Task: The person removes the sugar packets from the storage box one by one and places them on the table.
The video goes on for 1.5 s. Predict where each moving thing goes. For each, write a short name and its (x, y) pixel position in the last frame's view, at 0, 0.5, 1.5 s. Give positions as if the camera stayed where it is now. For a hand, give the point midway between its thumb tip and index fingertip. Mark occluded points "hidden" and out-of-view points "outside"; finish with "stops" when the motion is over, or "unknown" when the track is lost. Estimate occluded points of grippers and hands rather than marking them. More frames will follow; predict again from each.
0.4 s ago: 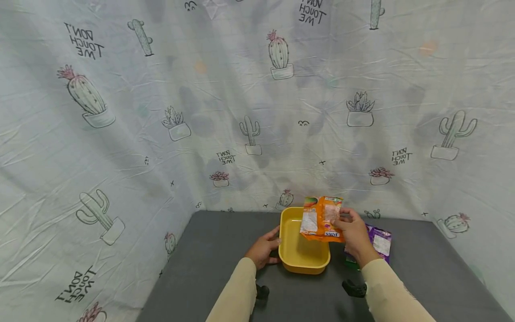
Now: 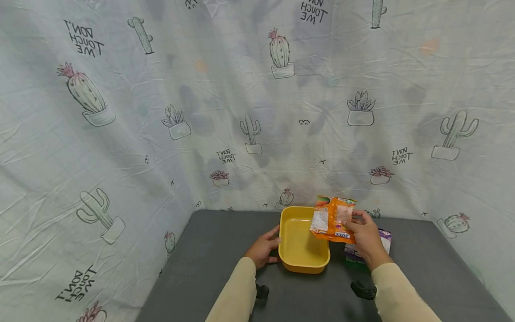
orange packet: (334, 219) (350, 221) (365, 235)
right hand: (344, 217) (361, 220) (377, 233)

